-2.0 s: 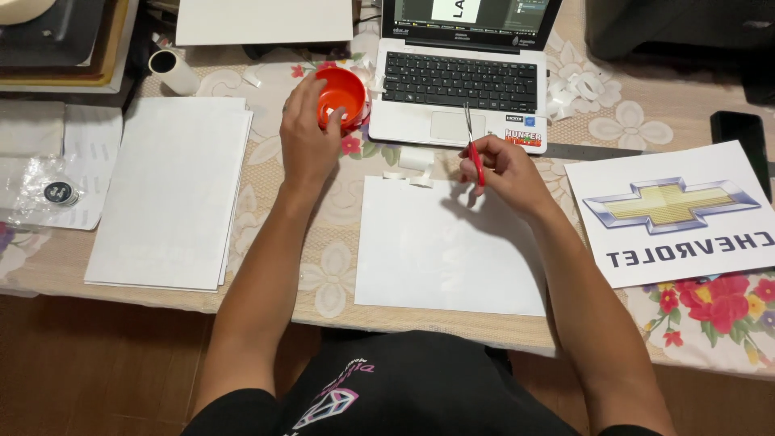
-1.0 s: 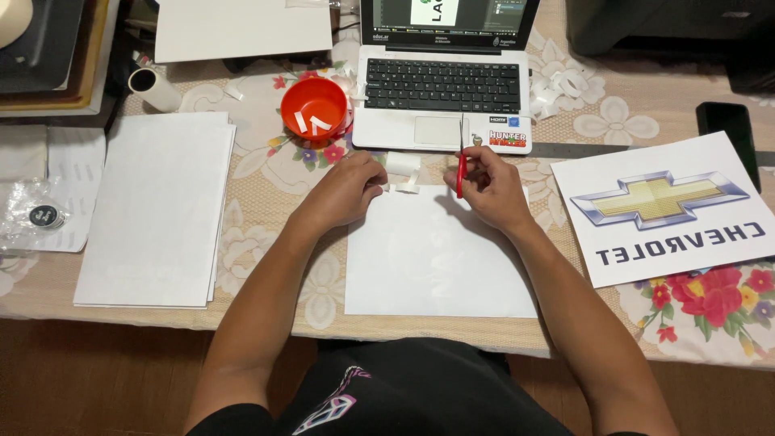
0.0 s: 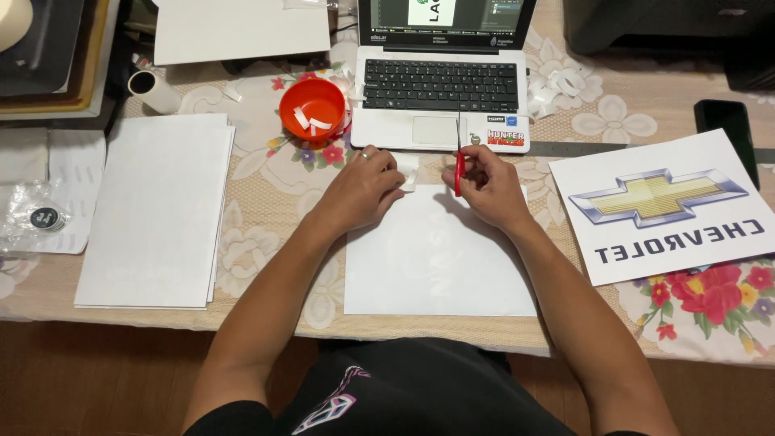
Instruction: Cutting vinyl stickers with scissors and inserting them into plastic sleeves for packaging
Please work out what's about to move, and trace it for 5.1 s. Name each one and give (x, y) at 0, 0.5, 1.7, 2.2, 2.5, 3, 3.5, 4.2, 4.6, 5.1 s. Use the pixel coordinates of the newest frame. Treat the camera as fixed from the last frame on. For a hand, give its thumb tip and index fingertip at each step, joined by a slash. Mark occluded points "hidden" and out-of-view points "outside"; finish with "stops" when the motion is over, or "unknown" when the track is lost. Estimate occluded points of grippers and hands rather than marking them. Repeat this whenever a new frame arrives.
red-handled scissors: (459, 162) (459, 162) (459, 161) (447, 170) (452, 165) (451, 165) (447, 167) (442, 173) stops
small white sticker strip: (406, 187) (346, 123) hidden hidden hidden hidden hidden hidden hidden hidden
small white sticker strip: (412, 179) (412, 179) (408, 182) (419, 179) (424, 188) stops
left hand: (402, 191)/(399, 185) (348, 130)/(357, 131) (402, 195)/(406, 185) (408, 173)/(413, 171) (417, 182)/(417, 174) (418, 192)/(415, 170) (418, 193)/(417, 181) (426, 201)/(427, 186) (426, 201)/(427, 185) (423, 196)/(420, 188)
right hand: (446, 176)/(457, 156) (445, 176)/(457, 156) (446, 176)/(457, 156) (429, 189)/(453, 145) (435, 187)/(465, 148) (434, 187)/(464, 148) (432, 190)/(460, 149) (428, 197)/(449, 153) stops

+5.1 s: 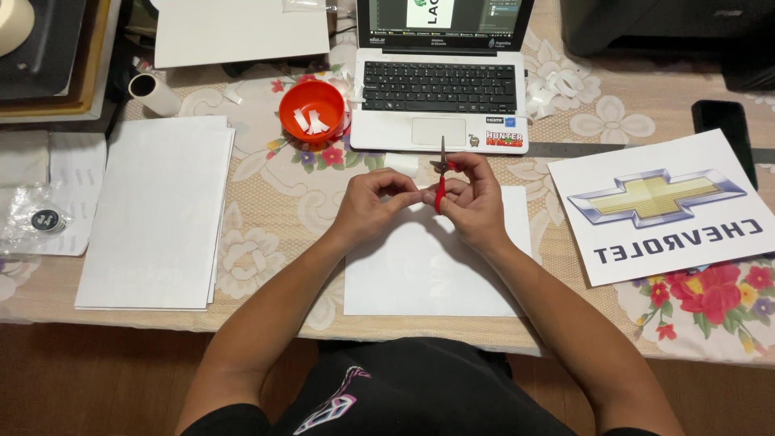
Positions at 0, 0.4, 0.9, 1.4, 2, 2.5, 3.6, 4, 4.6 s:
red-handled scissors: (442, 176) (445, 179) (447, 180) (452, 181) (448, 178) (457, 173) (470, 159) (459, 164) (466, 166)
small white sticker strip: (423, 195) (424, 199) (427, 199) (428, 197) (426, 193) (429, 189) (352, 100) (339, 68) (341, 51)
left hand: (423, 198)/(419, 190) (423, 203)/(422, 199) (425, 204)/(422, 199) (424, 202)/(425, 192) (423, 195)/(425, 191) (424, 194)/(430, 194) (348, 104)/(350, 105) (329, 59)/(329, 59) (326, 52)/(331, 51)
right hand: (427, 199)/(450, 158) (425, 202)/(452, 160) (426, 198)/(456, 159) (431, 196)/(462, 160) (429, 194)/(459, 158) (433, 194)/(464, 156) (450, 174)/(481, 144) (442, 183)/(470, 150) (447, 176)/(467, 151)

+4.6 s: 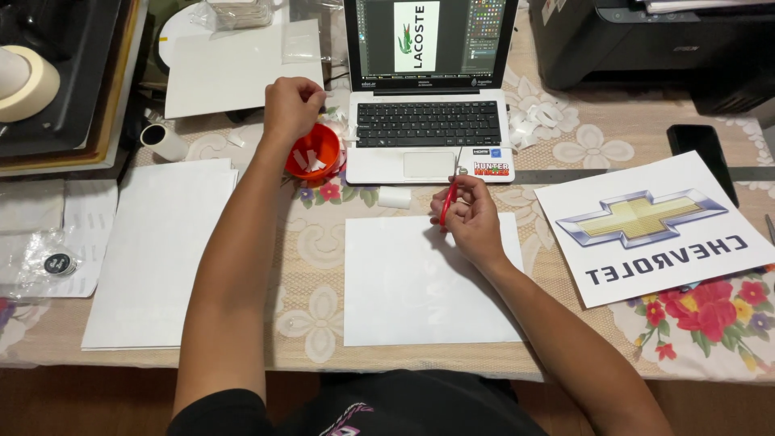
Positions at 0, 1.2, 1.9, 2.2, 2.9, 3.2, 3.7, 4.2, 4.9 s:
red-handled scissors: (452, 194) (448, 196) (455, 190) (454, 189) (428, 224) stops
left hand: (318, 96)/(323, 95) (387, 381)/(421, 378) (392, 193)/(385, 192) (392, 203)/(372, 184) (405, 193)/(404, 183) stops
right hand: (434, 205)/(452, 181) (436, 203)/(441, 188) (443, 194)/(451, 178) (440, 194)/(450, 177) (416, 247)/(413, 209) (413, 249)/(412, 210) (412, 246)/(415, 221) (410, 243)/(414, 223) (411, 247)/(410, 227)

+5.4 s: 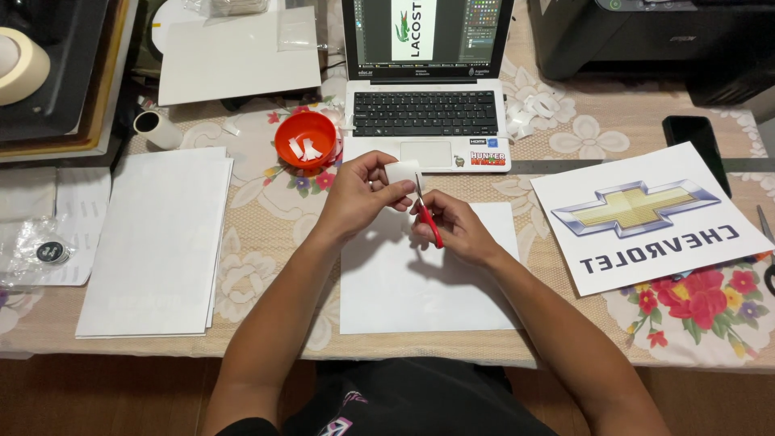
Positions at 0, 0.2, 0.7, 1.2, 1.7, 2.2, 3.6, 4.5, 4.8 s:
left hand: (408, 185)/(403, 170) (407, 185)/(400, 173) (407, 188)/(401, 177) (410, 199)/(406, 185) (395, 168)/(398, 162) (404, 173)/(403, 172) (405, 177)/(402, 178) (404, 178)/(399, 179) (403, 186)/(397, 188)

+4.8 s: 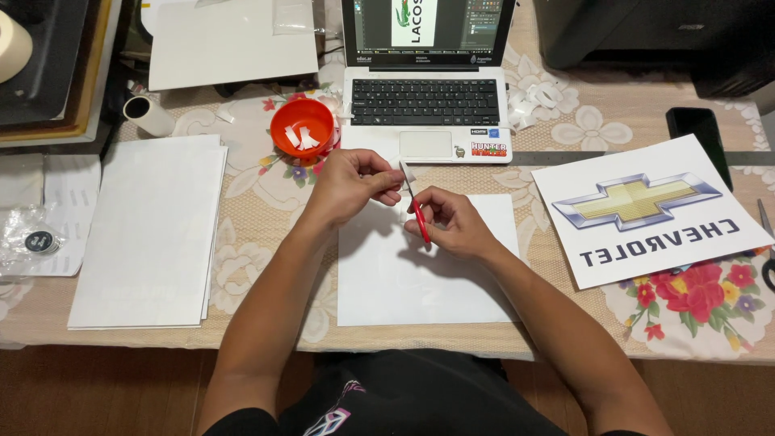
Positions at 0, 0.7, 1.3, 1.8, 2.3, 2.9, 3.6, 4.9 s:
red-handled scissors: (415, 206) (411, 208) (432, 218) (455, 178) (453, 190) (460, 183) (459, 186) (460, 179)
left hand: (402, 175)/(397, 177) (402, 187)/(397, 188) (397, 176)/(388, 168) (409, 201)/(401, 168) (394, 208)/(405, 174) (393, 192)/(392, 173) (329, 130)/(327, 128) (339, 143)/(341, 136)
right hand: (405, 229)/(408, 212) (404, 235)/(406, 218) (432, 212)/(419, 223) (440, 179)/(434, 176) (435, 183)/(428, 167) (445, 179)/(438, 153) (436, 183)/(435, 157) (481, 183)/(461, 165)

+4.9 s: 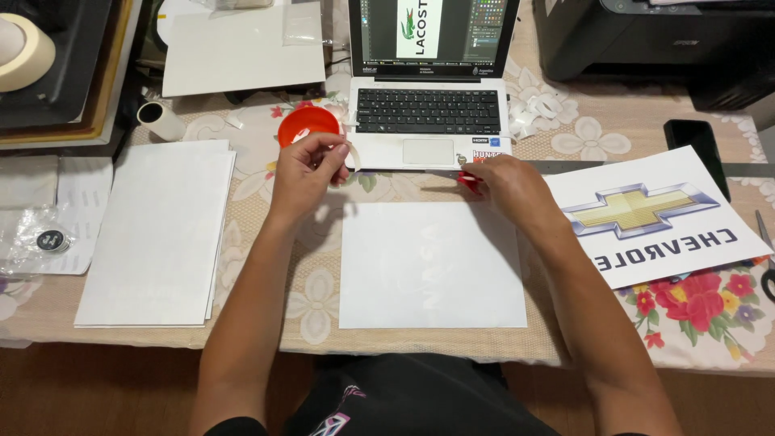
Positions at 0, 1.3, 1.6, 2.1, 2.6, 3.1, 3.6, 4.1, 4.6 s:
red-handled scissors: (464, 179) (566, 143) stops
white sheet with faint NASA lettering: (432, 265) (432, 265) (432, 265) (432, 265) (432, 265) (432, 265) (432, 265) (422, 263) (425, 227)
small white sticker strip: (352, 153) (403, 182) (418, 197) (422, 205) (418, 209) (491, 182) (482, 230) (502, 209) (521, 150)
left hand: (347, 148)/(349, 142) (395, 180)/(397, 173) (414, 197)/(420, 194) (416, 210)/(421, 209) (419, 211)/(420, 211) (317, 142)/(321, 140) (318, 102)/(317, 109) (365, 244)/(365, 198) (393, 191)/(395, 176)
right hand: (483, 190)/(464, 172) (522, 163)/(527, 148) (425, 196)/(419, 190) (435, 195)/(425, 202) (422, 214)/(418, 204) (499, 177)/(491, 174) (501, 214)/(506, 212) (525, 198)/(505, 200) (525, 152)/(497, 150)

